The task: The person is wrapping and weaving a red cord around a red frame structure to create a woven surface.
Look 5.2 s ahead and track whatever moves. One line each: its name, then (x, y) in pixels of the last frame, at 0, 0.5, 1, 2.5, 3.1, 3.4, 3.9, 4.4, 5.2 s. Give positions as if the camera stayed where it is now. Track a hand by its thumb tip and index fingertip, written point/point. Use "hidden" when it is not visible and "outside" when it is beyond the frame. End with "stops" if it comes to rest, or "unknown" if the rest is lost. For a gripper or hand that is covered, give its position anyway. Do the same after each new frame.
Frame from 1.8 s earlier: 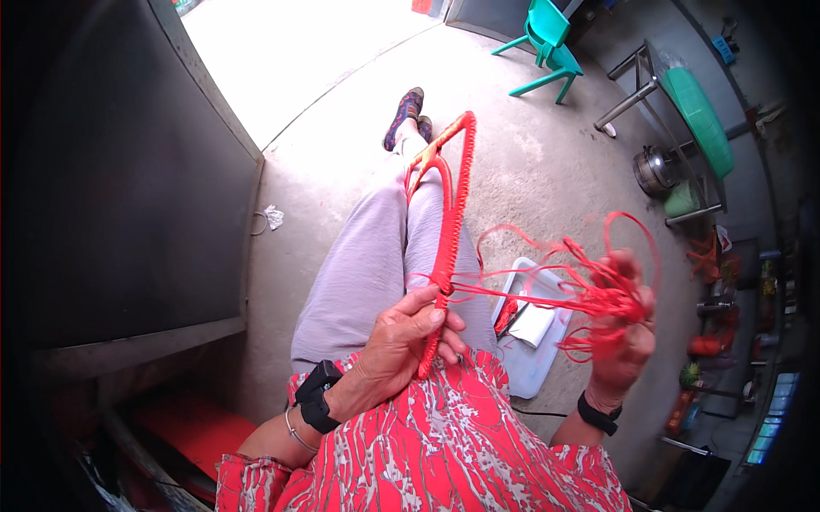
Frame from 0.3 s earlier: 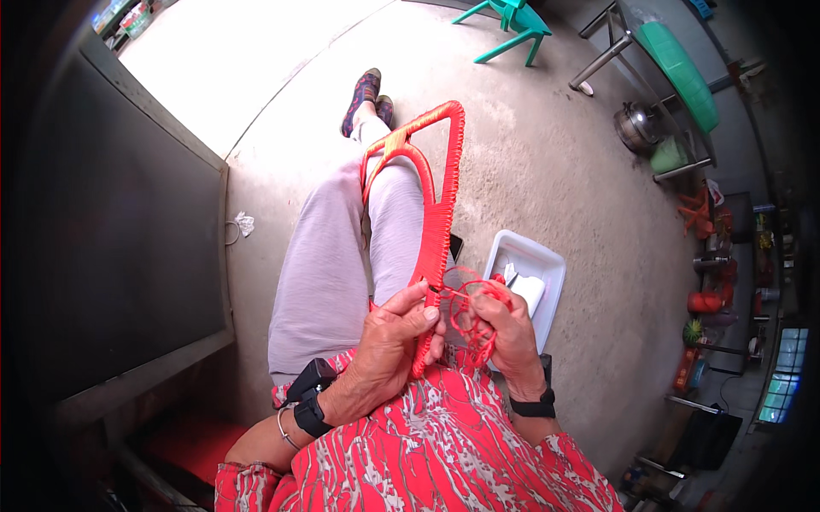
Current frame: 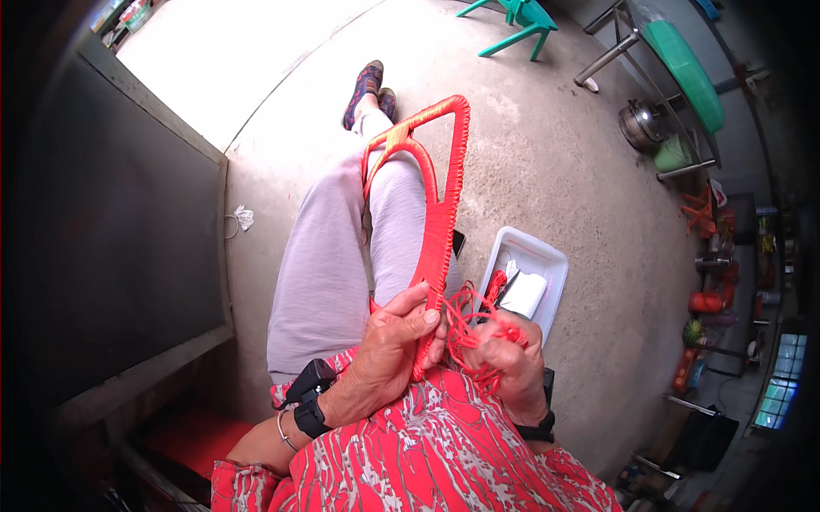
red cord-wrapped frame: (419, 228) (420, 228) (416, 227) (420, 237) (429, 237) (432, 240) (417, 231) (365, 234) (365, 234)
bundle of red cord: (487, 339) (435, 344) (534, 327) (513, 245) (509, 253) (506, 255) (518, 255) (492, 261) (464, 283)
left hand: (432, 311)/(437, 288) (425, 307)/(437, 287) (431, 295)/(448, 292) (463, 295)/(479, 307) (462, 316)/(475, 328) (458, 323)/(471, 335) (432, 307)/(456, 316) (462, 296)/(470, 241) (469, 271)/(471, 266)
right hand: (486, 340)/(479, 353) (405, 358)/(428, 355) (523, 314)/(515, 314) (493, 221)/(496, 216) (483, 233)/(485, 225) (479, 238)/(480, 228) (523, 232)/(510, 228) (520, 244)/(480, 204) (483, 286)/(472, 241)

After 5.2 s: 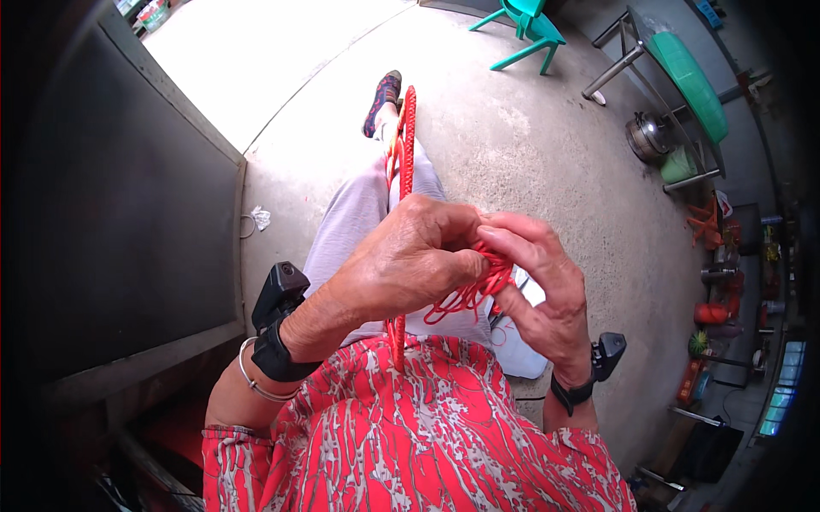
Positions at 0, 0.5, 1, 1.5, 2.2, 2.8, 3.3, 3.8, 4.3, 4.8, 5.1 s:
red cord-wrapped frame: (401, 211) (401, 211) (401, 211) (401, 211) (401, 211) (401, 211) (401, 211) (398, 221) (433, 231) (422, 231) (424, 231)
bundle of red cord: (480, 275) (564, 210) (458, 228) (394, 314) (362, 298) (351, 272) (610, 248) (612, 301) (508, 312) (517, 326) (529, 341)
left hand: (486, 263)/(487, 260) (421, 319)/(433, 287) (391, 292)/(387, 283) (357, 268)/(351, 264) (359, 289)/(362, 283) (354, 269)/(350, 276) (344, 254)/(356, 240) (398, 291)/(429, 282) (472, 304)/(477, 289) (461, 292)/(480, 308) (465, 291)/(481, 309)
right hand: (498, 280)/(489, 234) (576, 220)/(566, 213) (463, 240)/(463, 226) (396, 329)/(387, 319) (400, 296)/(395, 286) (372, 298)/(372, 255) (667, 248)/(644, 229) (623, 297)/(619, 285) (510, 318)/(500, 284) (505, 319)/(505, 324) (526, 328)/(525, 334)

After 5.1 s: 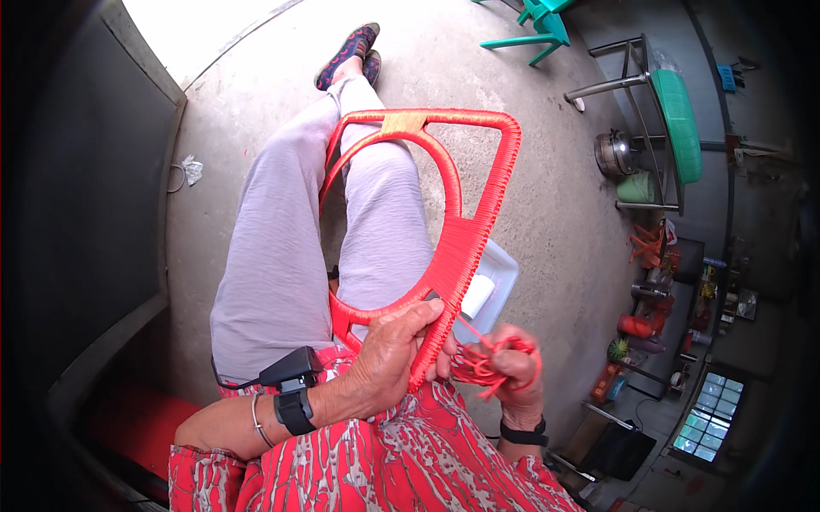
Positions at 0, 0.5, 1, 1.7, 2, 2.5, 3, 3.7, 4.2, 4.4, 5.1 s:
red cord-wrapped frame: (401, 234) (402, 237) (402, 238) (401, 240) (401, 237) (400, 238) (400, 236) (443, 231) (475, 277) (468, 281) (449, 270)
bundle of red cord: (493, 362) (503, 371) (502, 379) (506, 380) (490, 390) (497, 341) (489, 297) (486, 347) (486, 415) (488, 413) (498, 369)
left hand: (433, 303)/(447, 323) (434, 304)/(449, 324) (445, 316)/(450, 324) (438, 319)/(444, 322) (439, 317)/(448, 316) (458, 311)/(460, 317) (462, 314)/(466, 317) (433, 313)/(458, 304) (448, 369)/(466, 357) (439, 373)/(453, 358) (459, 370)/(462, 373)
right hand: (493, 351)/(488, 354) (510, 359)/(507, 368) (500, 369)/(500, 377) (519, 367)/(513, 376) (474, 391)/(476, 384) (485, 326)/(483, 319) (472, 283)/(466, 285) (466, 341)/(463, 330) (457, 418)/(467, 400) (460, 420)/(465, 406) (469, 361)/(485, 340)

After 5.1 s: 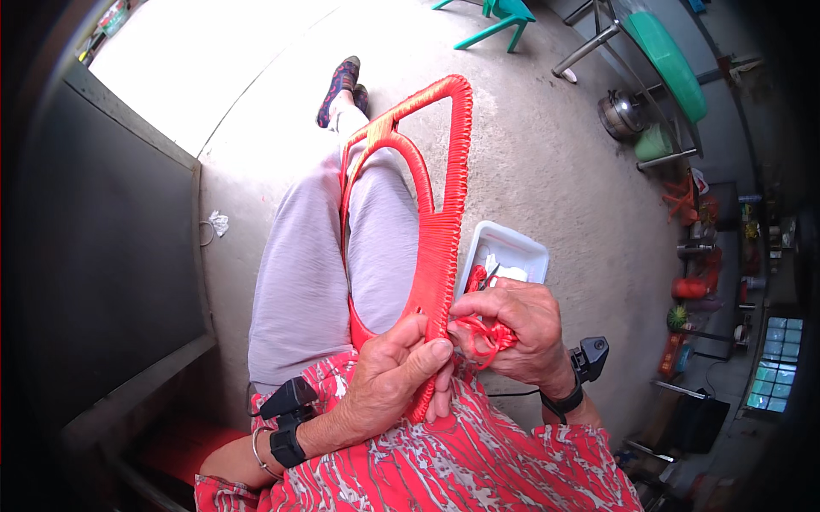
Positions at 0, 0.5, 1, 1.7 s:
bundle of red cord: (487, 338) (502, 331) (510, 324) (517, 316)
left hand: (445, 342)/(454, 348) (466, 335)/(471, 347) (476, 329)/(479, 337) (486, 324)/(489, 330)
right hand: (459, 334)/(462, 307) (477, 328)/(481, 304) (478, 320)/(488, 300) (488, 318)/(497, 295)

